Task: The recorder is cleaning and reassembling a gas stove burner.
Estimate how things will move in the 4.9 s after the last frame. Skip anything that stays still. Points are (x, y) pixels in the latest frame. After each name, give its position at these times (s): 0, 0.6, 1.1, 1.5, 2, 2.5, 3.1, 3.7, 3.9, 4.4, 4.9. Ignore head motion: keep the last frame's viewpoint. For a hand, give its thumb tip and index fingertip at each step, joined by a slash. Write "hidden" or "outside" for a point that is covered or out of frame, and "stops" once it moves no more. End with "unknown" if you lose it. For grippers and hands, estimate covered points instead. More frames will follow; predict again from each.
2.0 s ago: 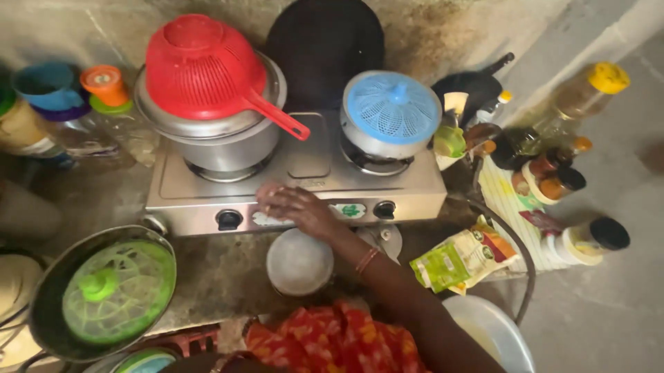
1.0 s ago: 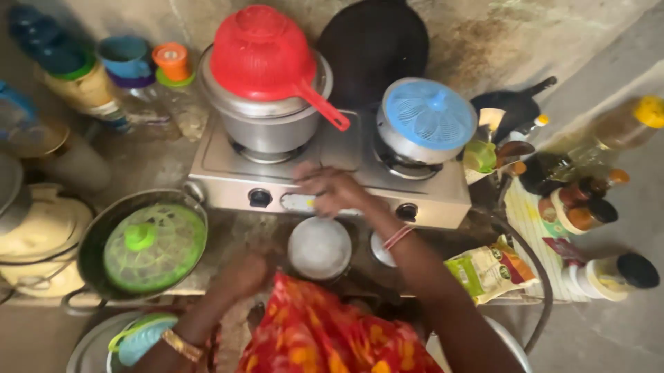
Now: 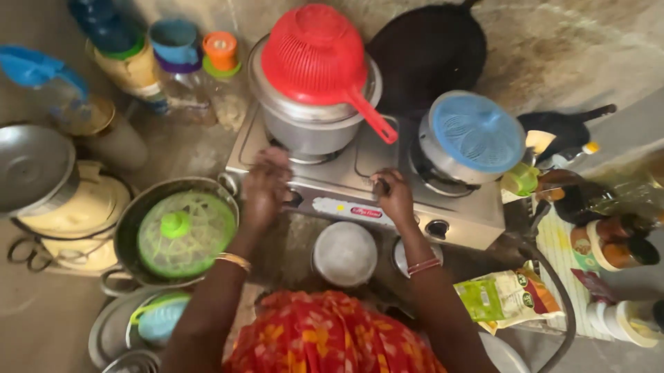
pinkish-brown cleaning rag: (274, 166) (252, 140) (259, 142) (258, 129) (257, 151) (360, 209) (415, 192) (401, 187) (465, 214) (479, 208) (495, 179)
left hand: (282, 184)/(282, 169) (263, 163)/(260, 140) (265, 128)/(267, 109) (269, 98)/(276, 93) (262, 167)/(266, 158) (352, 237)/(352, 195) (358, 207)/(363, 180) (360, 210)/(364, 179) (371, 212)/(375, 181) (453, 234)/(467, 209) (464, 223)/(476, 211)
right hand: (378, 185)/(374, 179) (376, 183)/(373, 176) (376, 181)/(374, 176) (376, 179)/(376, 173) (374, 184)/(370, 178) (364, 203)/(371, 181) (413, 203)/(405, 197) (400, 190)/(401, 174) (461, 228)/(456, 209) (475, 214)/(482, 201) (504, 169)/(498, 159)

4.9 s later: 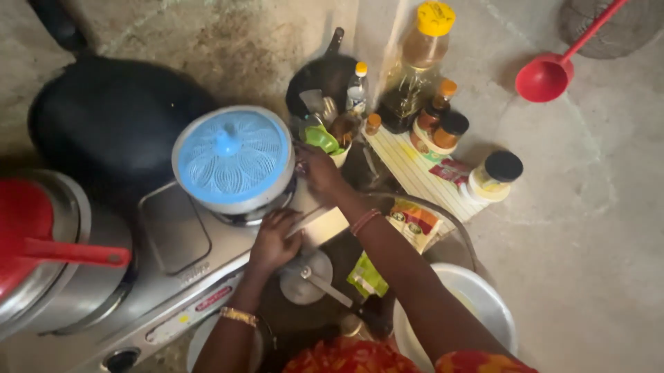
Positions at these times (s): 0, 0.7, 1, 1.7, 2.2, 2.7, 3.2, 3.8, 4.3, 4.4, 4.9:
pinkish-brown cleaning rag: (303, 163) (304, 189) (304, 202) (309, 234) (308, 232) (306, 223) (408, 169) (402, 144) (384, 156) (378, 153) (392, 175)
left hand: (300, 233)/(300, 214) (293, 227)/(297, 220) (294, 226)/(296, 217) (297, 246)/(302, 213) (300, 245)/(299, 211) (300, 231)/(288, 204) (343, 212)/(337, 188) (354, 208)/(350, 187) (359, 208)/(353, 188) (358, 209)/(354, 188) (349, 212)/(346, 196)
right hand: (300, 151)/(292, 144) (300, 165)/(290, 150) (318, 214)/(307, 191) (329, 154)/(329, 148) (330, 154)/(337, 150) (309, 216)/(308, 194) (409, 167)/(412, 160) (373, 139)/(369, 134) (364, 144)/(359, 133) (366, 145)/(361, 133) (390, 174)/(386, 174)

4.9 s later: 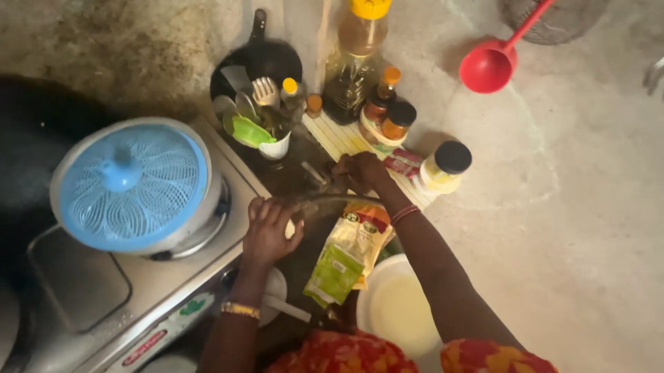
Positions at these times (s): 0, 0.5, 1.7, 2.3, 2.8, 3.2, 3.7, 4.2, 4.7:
pinkish-brown cleaning rag: (345, 171) (355, 190) (295, 241) (408, 244) (374, 249) (362, 233) (351, 217) (367, 235) (370, 265)
green and cream food packets: (349, 252) (349, 252) (349, 252) (346, 247) (307, 279) (294, 277) (286, 277) (310, 283) (298, 287)
left hand: (300, 221)/(295, 204) (329, 232)/(326, 208) (282, 262)/(296, 241) (325, 256)/(324, 249) (281, 300)/(287, 292) (264, 304)/(271, 293) (259, 302)/(265, 291) (286, 299)/(292, 290) (273, 304)/(279, 293)
right hand: (343, 171)/(339, 170) (368, 187)/(359, 169) (296, 258)/(288, 245) (407, 221)/(405, 225) (360, 236)/(362, 220) (314, 251)/(320, 234) (349, 229)/(348, 215) (358, 242)/(362, 229) (358, 256)/(357, 245)

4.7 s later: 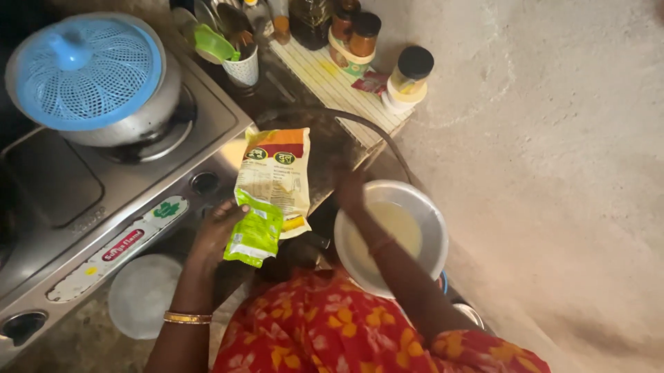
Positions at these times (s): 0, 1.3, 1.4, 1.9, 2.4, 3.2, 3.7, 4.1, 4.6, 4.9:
pinkish-brown cleaning rag: (345, 184) (298, 183) (298, 183) (298, 183) (298, 183) (309, 181) (289, 166) (292, 138) (249, 130) (220, 140)
green and cream food packets: (270, 193) (347, 205) (362, 207) (431, 238) (473, 299) hidden hidden hidden hidden hidden
left hand: (247, 209)/(253, 201) (332, 206)/(326, 197) (346, 211)/(341, 201) (304, 218)/(308, 209) (291, 217)/(295, 208) (313, 191)/(313, 174) (287, 184)/(279, 155) (267, 178)/(262, 151) (237, 175)/(228, 138) (190, 181)/(180, 157)
right hand: (334, 178)/(332, 168) (367, 220)/(366, 193) (362, 229)/(379, 198) (435, 253)/(435, 242) (470, 305)/(463, 300) (424, 216)/(421, 209) (290, 173)/(287, 164) (298, 149)/(291, 132) (265, 142)/(255, 128) (248, 150)/(232, 148)

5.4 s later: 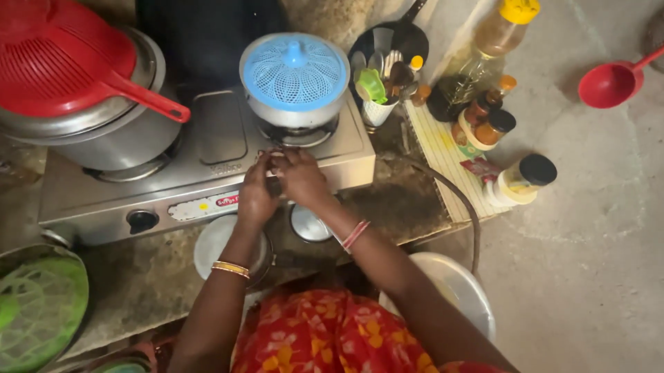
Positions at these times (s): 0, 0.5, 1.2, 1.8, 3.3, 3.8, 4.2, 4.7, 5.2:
pinkish-brown cleaning rag: (278, 162) (340, 163) (282, 169) (226, 162) (315, 189) (335, 190) (350, 196) (320, 176) (366, 227)
small pressure cooker lid with black handle: (311, 221) (311, 221) (311, 221) (311, 221) (311, 221) (311, 221) (311, 221) (311, 221) (324, 226)
left hand: (276, 182)/(267, 152) (277, 190)/(276, 163) (284, 184)/(273, 151) (226, 170)/(216, 149) (303, 201)/(303, 171) (307, 208)/(305, 181) (310, 206)/(305, 186) (307, 211)/(306, 197) (330, 221)/(330, 208)
right hand: (280, 174)/(274, 159) (336, 169)/(327, 160) (280, 183)/(275, 159) (340, 163)/(340, 149) (332, 192)/(314, 180) (355, 191)/(344, 183) (358, 202)/(353, 196) (340, 193)/(320, 179) (364, 236)/(353, 223)

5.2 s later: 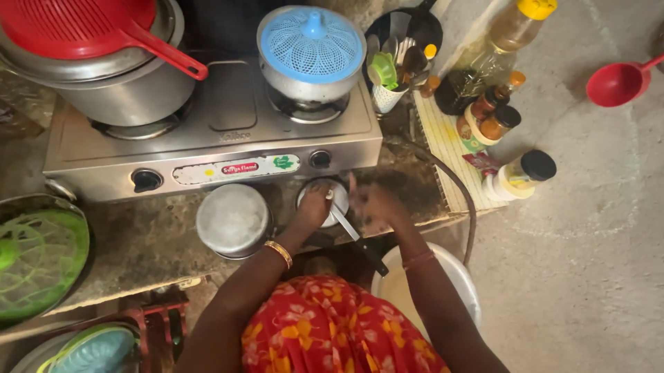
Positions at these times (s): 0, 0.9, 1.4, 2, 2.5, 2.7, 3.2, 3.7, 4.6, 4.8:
pinkish-brown cleaning rag: (365, 205) (401, 185) (369, 176) (318, 180) (324, 128) (285, 147) (281, 139) (300, 142) (268, 154) (185, 189)
small pressure cooker lid with black handle: (324, 202) (398, 179) stops
small aluminium pressure cooker pot: (232, 219) (232, 219) (232, 219) (232, 219) (232, 219) (232, 219) (232, 219) (232, 219) (198, 226) (177, 235)
left hand: (329, 199)/(331, 186) (319, 174)/(321, 155) (318, 167)/(321, 163) (267, 177)/(270, 155) (239, 179)/(243, 156) (236, 178)/(240, 155) (198, 182)/(198, 162) (227, 192)/(232, 172) (235, 259)/(241, 215) (219, 260)/(226, 221)
right hand: (361, 215)/(352, 201) (393, 173)/(401, 160) (367, 169)/(373, 161) (324, 172)/(324, 169) (325, 131)/(335, 113) (274, 148)/(273, 132) (279, 146)/(280, 139) (305, 143)/(305, 126) (258, 164)/(259, 150) (207, 194)/(189, 188)

